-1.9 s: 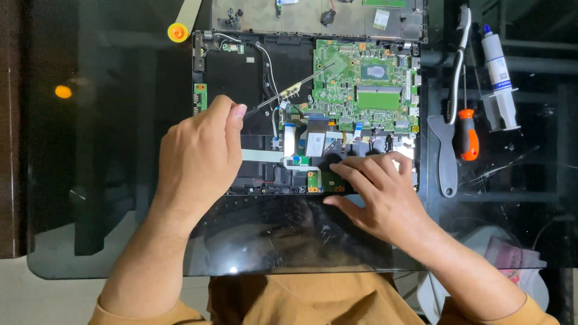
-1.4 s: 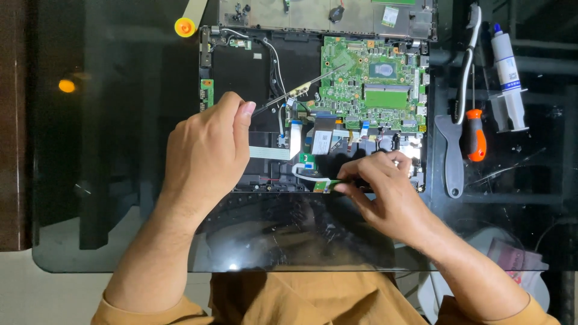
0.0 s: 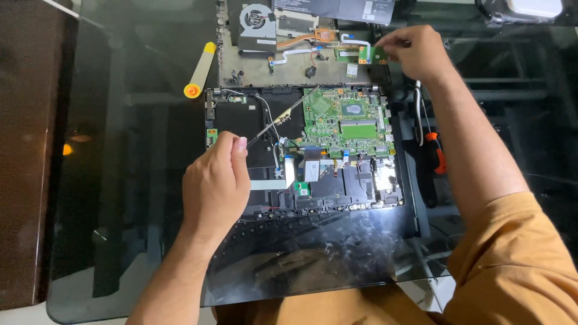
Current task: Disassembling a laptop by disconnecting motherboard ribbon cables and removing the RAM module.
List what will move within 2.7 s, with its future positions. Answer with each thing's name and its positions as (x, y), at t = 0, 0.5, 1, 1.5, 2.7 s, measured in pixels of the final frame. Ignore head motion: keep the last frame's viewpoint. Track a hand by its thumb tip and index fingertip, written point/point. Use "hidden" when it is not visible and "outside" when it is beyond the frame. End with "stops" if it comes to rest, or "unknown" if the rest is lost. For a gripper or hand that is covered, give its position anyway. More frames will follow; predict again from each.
small green circuit board with white ribbon cable: (373, 55) (380, 27) (349, 138) (339, 145) (388, 193)
right hand: (388, 48)/(377, 47) (400, 29)/(399, 24) (398, 75)/(387, 69) (340, 154)/(336, 135) (422, 192)/(398, 213)

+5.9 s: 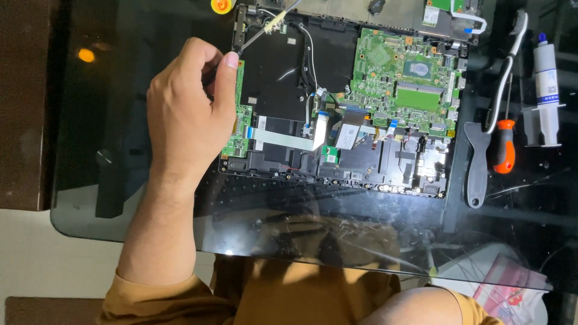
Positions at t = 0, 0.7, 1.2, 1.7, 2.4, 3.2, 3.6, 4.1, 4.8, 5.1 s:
thin black-handled screwdriver: (258, 35) (263, 44) (247, 54) (232, 93) (163, 70) (183, 39) (185, 38) (206, 40) (230, 44) (230, 48)
left hand: (231, 58)/(218, 75) (242, 65)/(222, 77) (226, 60)/(217, 72) (221, 89)/(207, 86) (113, 46)/(132, 65) (134, 9)/(156, 28) (137, 12)/(161, 24) (212, 1)/(198, 20) outside outside/(187, 1)

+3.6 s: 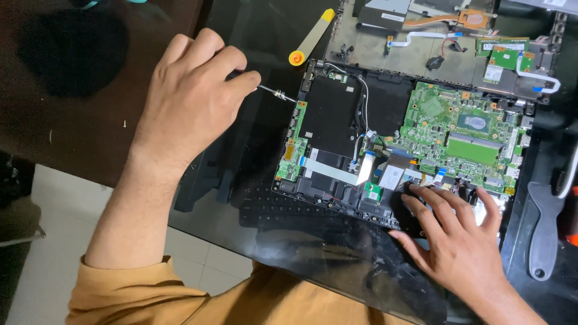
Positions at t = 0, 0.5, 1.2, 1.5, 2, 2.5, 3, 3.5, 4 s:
thin black-handled screwdriver: (266, 88) (280, 89) (298, 92) (297, 95) (299, 95) (297, 94) (298, 94) (299, 96) (293, 71)
left hand: (237, 70)/(251, 78) (289, 64)/(277, 76) (265, 54)/(262, 53) (278, 55)/(272, 62) (282, 52)/(278, 59) (290, 56)/(280, 58) (282, 60)/(278, 58) (280, 69)/(271, 66) (276, 83)/(258, 54)

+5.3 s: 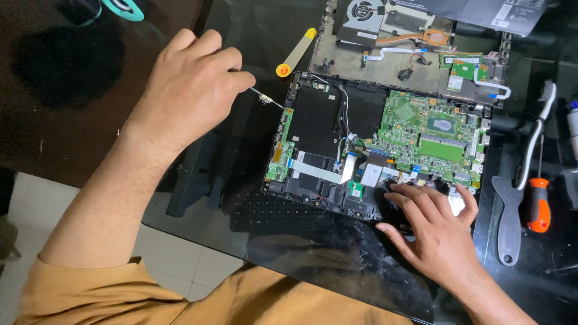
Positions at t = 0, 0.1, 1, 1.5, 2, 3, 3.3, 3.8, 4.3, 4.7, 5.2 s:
thin black-handled screwdriver: (256, 91) (255, 91) (282, 99) hidden hidden (277, 89) (299, 108) (305, 109) (310, 108) (311, 103) (281, 69)
left hand: (227, 73)/(240, 84) (230, 74)/(242, 80) (258, 70)/(256, 79) (271, 72)/(263, 75) (277, 72)/(265, 79) (267, 98)/(261, 85) (285, 112)/(287, 106) (289, 112)/(285, 103) (285, 109)/(284, 110) (286, 110)/(285, 108) (257, 79)/(252, 85)
right hand: (380, 224)/(391, 197) (380, 224)/(391, 197) (382, 225)/(392, 198) (380, 225)/(391, 199) (382, 225)/(391, 199) (379, 226)/(390, 198) (378, 224)/(390, 196) (379, 224)/(390, 197) (380, 225)/(390, 196) (377, 224)/(390, 194) (370, 223)/(374, 191)

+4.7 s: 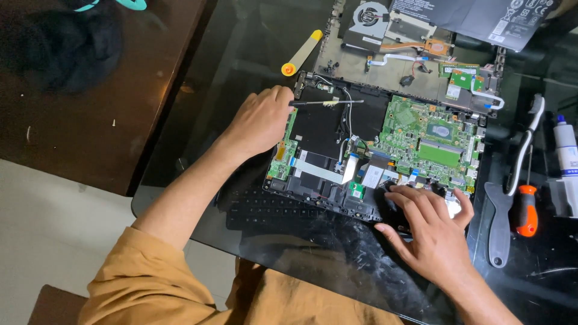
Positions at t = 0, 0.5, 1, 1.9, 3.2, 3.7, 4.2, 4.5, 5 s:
thin black-handled screwdriver: (314, 103) (289, 68) (232, 75) (233, 89) (239, 102) (301, 134) (350, 182) (352, 190) (268, 154)
tiny screw: hidden hidden (294, 106) (294, 105) (298, 97) (370, 161) (382, 183) (375, 181) hidden
left hand: (290, 109)/(288, 107) (265, 76)/(258, 82) (219, 75)/(206, 75) (219, 92)/(209, 90) (227, 107)/(220, 109) (279, 147)/(283, 157) (323, 185)/(324, 211) (327, 191)/(328, 217) (244, 166)/(246, 160)
right hand: (377, 225)/(390, 195) (372, 223)/(377, 192) (303, 114)/(293, 101) (296, 113)/(294, 104) (300, 97)/(303, 97) (370, 163)/(392, 157) (385, 183)/(403, 191) (378, 180)/(390, 185) (386, 204)/(410, 184)

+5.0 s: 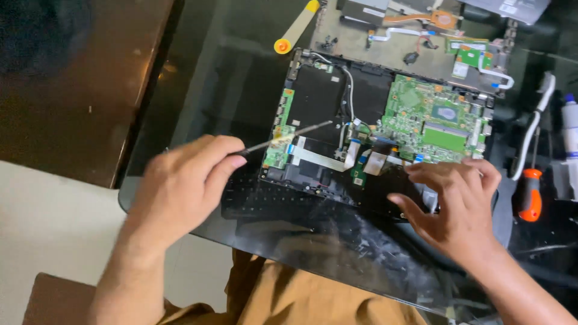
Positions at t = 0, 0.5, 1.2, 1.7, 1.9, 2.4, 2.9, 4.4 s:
thin black-handled screwdriver: (264, 145) (220, 160) (238, 165) (240, 165) hidden hidden hidden hidden
left hand: (238, 158)/(240, 152) (170, 140)/(183, 167) (195, 143)/(199, 175) (200, 144)/(201, 170) (212, 149)/(215, 176) (210, 144)/(220, 185) (206, 147)/(237, 161) (222, 155)/(230, 182)
right hand: (389, 194)/(416, 174) (376, 220)/(388, 197) (378, 223)/(388, 195) (379, 221)/(390, 195) (378, 224)/(390, 196) (378, 220)/(389, 195) stops

